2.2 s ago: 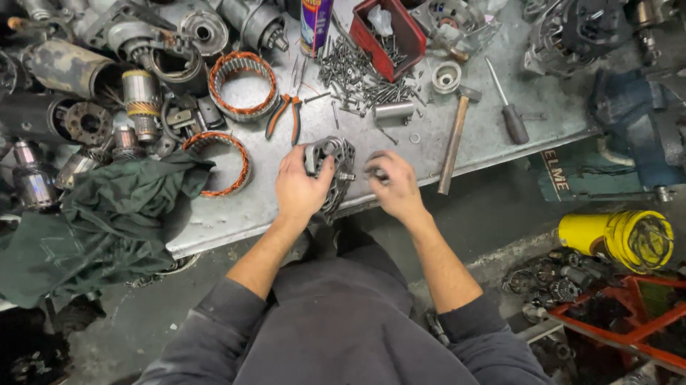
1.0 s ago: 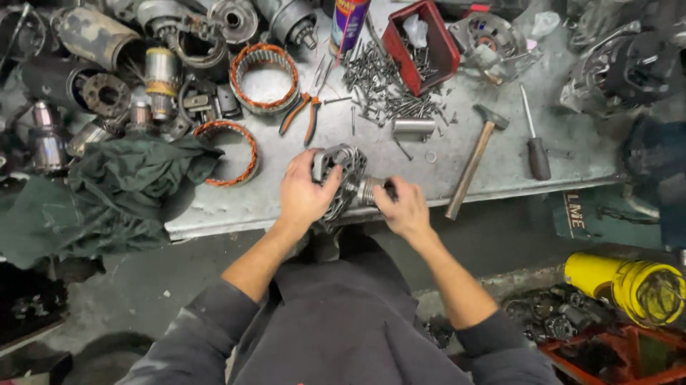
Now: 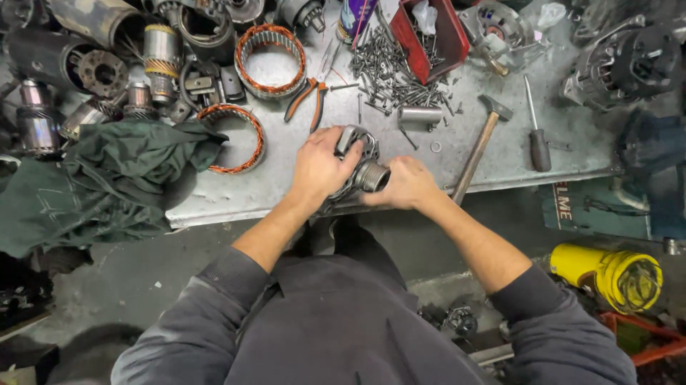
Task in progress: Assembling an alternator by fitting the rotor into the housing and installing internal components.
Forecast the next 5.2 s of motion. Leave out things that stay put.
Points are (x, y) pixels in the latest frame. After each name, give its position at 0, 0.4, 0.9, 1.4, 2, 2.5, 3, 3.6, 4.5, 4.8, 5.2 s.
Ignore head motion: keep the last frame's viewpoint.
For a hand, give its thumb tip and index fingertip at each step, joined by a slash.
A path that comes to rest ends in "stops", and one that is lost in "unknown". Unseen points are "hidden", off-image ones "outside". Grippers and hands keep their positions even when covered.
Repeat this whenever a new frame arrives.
small shaft nut: hidden hidden hidden hidden hidden (405, 154) (405, 154) (405, 154) (402, 165) (390, 181) hidden
right hand: (365, 201)/(381, 181) (369, 198)/(382, 183) (377, 163)/(387, 189) (368, 195)/(384, 169) (393, 172)/(397, 156) (437, 148)/(445, 137) (407, 177)/(411, 170) (384, 184)/(389, 178) (403, 170)/(405, 162) (387, 189)/(394, 180) (385, 189)/(390, 182)

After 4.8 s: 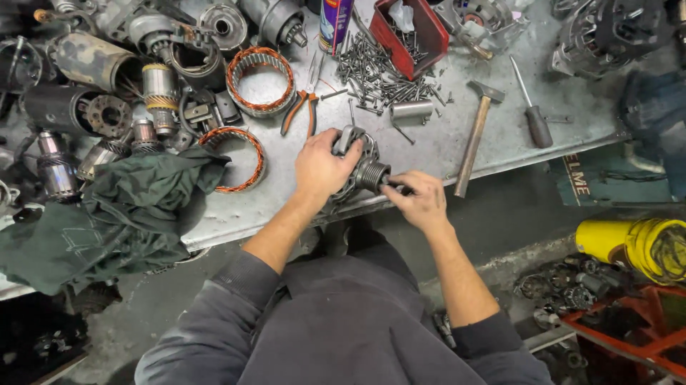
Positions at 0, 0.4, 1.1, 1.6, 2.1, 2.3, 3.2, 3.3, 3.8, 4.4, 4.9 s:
left hand: (360, 144)/(343, 140) (351, 139)/(343, 140) (343, 137)/(342, 140) (344, 137)/(341, 141) (348, 137)/(340, 141) (347, 136)/(341, 140) (350, 136)/(342, 135) (351, 137)/(342, 135) (354, 138)/(342, 132) (355, 134)/(342, 128) (350, 137)/(337, 137)

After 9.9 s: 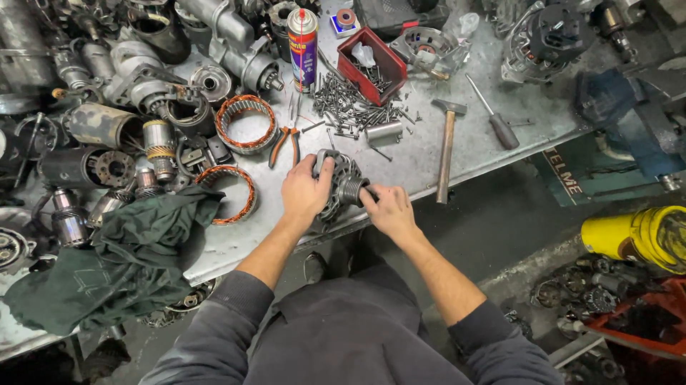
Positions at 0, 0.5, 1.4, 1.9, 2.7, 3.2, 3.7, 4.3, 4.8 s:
left hand: (330, 160)/(319, 161) (354, 183)/(319, 167) (353, 183)/(319, 164) (352, 184)/(319, 165) (352, 183)/(319, 164) (353, 183)/(323, 166) (354, 182)/(323, 165) (335, 181)/(317, 167) unknown
right hand: (364, 193)/(369, 189) (363, 197)/(366, 188) (362, 193)/(366, 188) (361, 196)/(364, 186) (368, 197)/(362, 193) (363, 187)/(366, 198) (361, 191)/(365, 193) (451, 182)/(450, 189) outside

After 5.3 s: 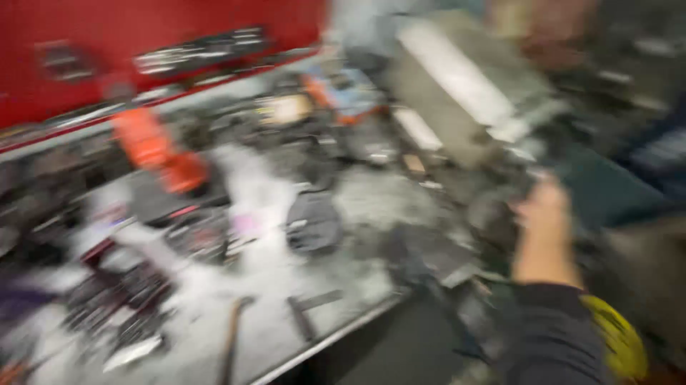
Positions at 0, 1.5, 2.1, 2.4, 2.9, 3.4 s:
left hand: (122, 346)/(104, 335) outside outside outside outside outside
right hand: (475, 159)/(473, 163) (326, 347)/(333, 319) outside outside outside outside

